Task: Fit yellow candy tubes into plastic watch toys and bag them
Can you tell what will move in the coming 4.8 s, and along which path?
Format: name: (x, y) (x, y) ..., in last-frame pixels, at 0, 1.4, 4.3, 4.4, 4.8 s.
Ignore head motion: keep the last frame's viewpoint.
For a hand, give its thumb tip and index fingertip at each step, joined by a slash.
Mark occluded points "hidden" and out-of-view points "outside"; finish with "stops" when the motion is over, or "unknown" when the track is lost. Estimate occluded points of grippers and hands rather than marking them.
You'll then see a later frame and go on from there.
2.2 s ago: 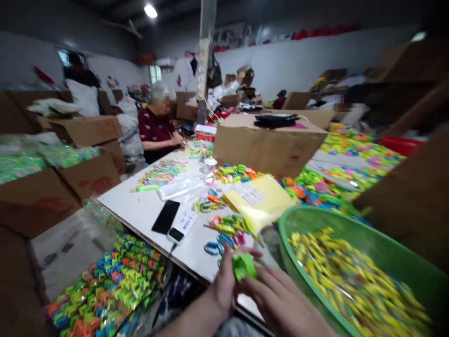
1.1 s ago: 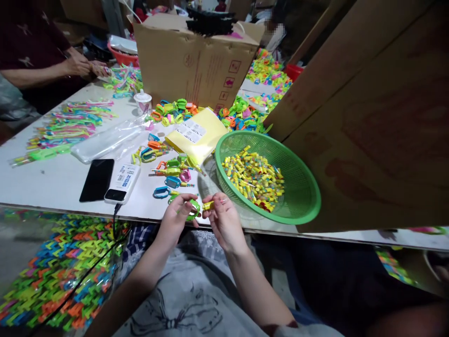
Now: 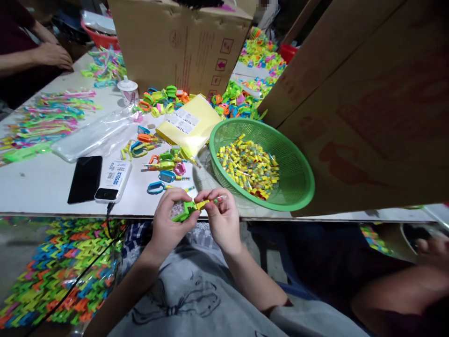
green plastic watch toy: (185, 212) (172, 199) hidden (175, 188) (175, 188)
yellow candy tube: (205, 203) (184, 191) hidden (190, 190) (190, 190)
left hand: (196, 208)/(191, 202) (177, 199)/(177, 192) unknown
right hand: (207, 201)/(210, 199) (248, 158)/(245, 152) (250, 98)/(244, 101) (248, 100)/(235, 103) (213, 231)/(188, 238)

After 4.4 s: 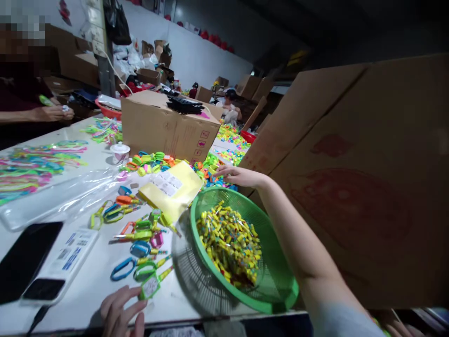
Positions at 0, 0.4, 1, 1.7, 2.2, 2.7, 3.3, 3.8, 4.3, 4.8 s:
yellow plastic watch toy: hidden outside outside (155, 323) (153, 335) outside outside outside outside (109, 265)
yellow candy tube: hidden outside (186, 326) (192, 326) (186, 319) (187, 323) outside outside (164, 327) hidden
left hand: (137, 310)/(143, 311) (163, 328)/(179, 317) (148, 322)/(155, 308) (160, 332)/(152, 285) outside/(162, 310) outside/(163, 317) outside/(152, 335) outside (143, 332)/(132, 328) (113, 264)/(111, 246)
right hand: (224, 182)/(213, 182) outside outside/(186, 319) outside/(190, 317) (188, 331)/(186, 306) outside/(187, 310) outside outside outside/(179, 299) (228, 266)/(220, 264)

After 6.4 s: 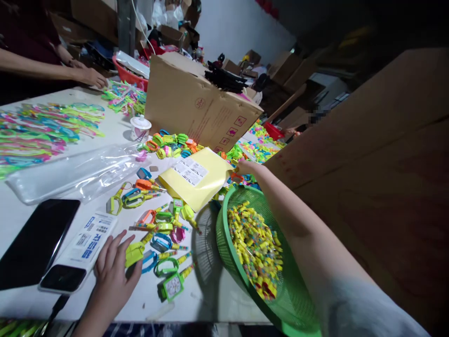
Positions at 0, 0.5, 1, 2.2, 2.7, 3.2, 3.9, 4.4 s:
yellow plastic watch toy: (133, 254) (125, 244) stops
orange plastic watch toy: (236, 176) outside outside outside (139, 257) (140, 250) stops
yellow candy tube: hidden outside outside outside (153, 243) hidden hidden hidden
left hand: (136, 256)/(133, 238) outside/(186, 291) outside outside (153, 259)/(141, 240) (134, 269)/(133, 245) (134, 271)/(136, 248) (131, 271)/(133, 249)
right hand: (237, 174)/(238, 174) outside/(202, 323) outside outside (252, 260)/(246, 249) (244, 269)/(236, 266) (246, 190)/(248, 190) (213, 198)/(217, 196)

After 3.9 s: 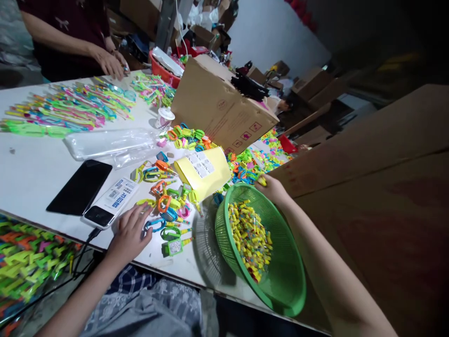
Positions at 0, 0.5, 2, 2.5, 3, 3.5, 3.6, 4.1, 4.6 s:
green plastic watch toy: hidden hidden hidden hidden (216, 173) (182, 258) (180, 260) (179, 278) (181, 284)
yellow candy tube: hidden hidden hidden hidden hidden hidden (233, 269) (206, 281) (201, 280)
yellow candy tube: (262, 182) hidden hidden hidden hidden (247, 301) (253, 292) (228, 312) (219, 307)
yellow sticker sheets: (203, 171) (201, 170) hidden (198, 159) stops
left hand: (149, 226)/(153, 210) (147, 226)/(151, 210) (144, 225)/(151, 212) (144, 225)/(150, 213) (145, 228)/(153, 217) (191, 265)/(190, 249) (187, 265)/(186, 252) (187, 287)/(182, 270) (198, 281)/(195, 266)
right hand: (250, 186)/(253, 187) (219, 190)/(223, 189) unknown

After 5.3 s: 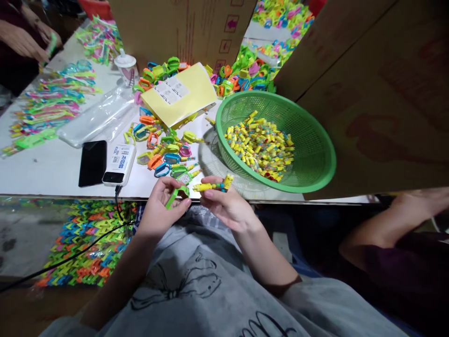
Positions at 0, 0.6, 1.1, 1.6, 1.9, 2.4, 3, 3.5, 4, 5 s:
green plastic watch toy: (177, 196) (176, 198) (171, 201) (171, 204) (171, 210) (165, 202) (190, 163) stops
yellow candy tube: (208, 187) (200, 187) (202, 190) (196, 193) (192, 200) (184, 189) (183, 154) stops
yellow candy tube: (227, 182) (217, 185) (219, 186) (211, 188) (215, 194) (218, 188) (314, 75) (294, 60) (274, 45) (268, 134)
left hand: (192, 201)/(176, 188) (190, 202)/(176, 190) (184, 205)/(171, 192) (183, 204)/(172, 195) (181, 207)/(170, 201) (176, 193)/(168, 191) (162, 177)/(162, 166) unknown
right hand: (204, 192)/(201, 183) (201, 188)/(195, 185) (203, 192)/(197, 186) (195, 196)/(189, 190) (193, 202)/(190, 195) (204, 183)/(199, 168) (297, 81)/(290, 81) unknown

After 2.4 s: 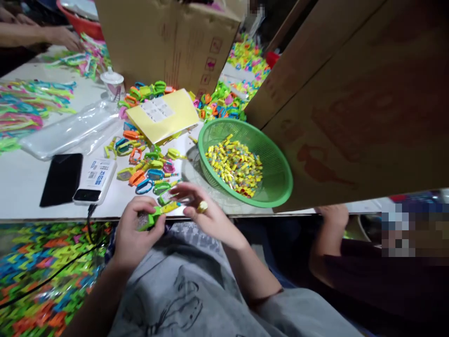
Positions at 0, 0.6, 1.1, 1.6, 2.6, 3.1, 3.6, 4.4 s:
green plastic watch toy: (149, 221) (174, 179) stops
yellow candy tube: (169, 207) (167, 169) stops
yellow candy tube: (202, 207) (273, 113) (259, 100) (244, 87) (243, 159) (234, 134) (192, 203) (183, 207)
orange plastic watch toy: hidden hidden hidden hidden (163, 208) (163, 212) (164, 214) (164, 220)
left hand: (161, 211)/(153, 210) (145, 192)/(146, 181) unknown
right hand: (190, 202)/(185, 187) (262, 115)/(257, 115) unknown

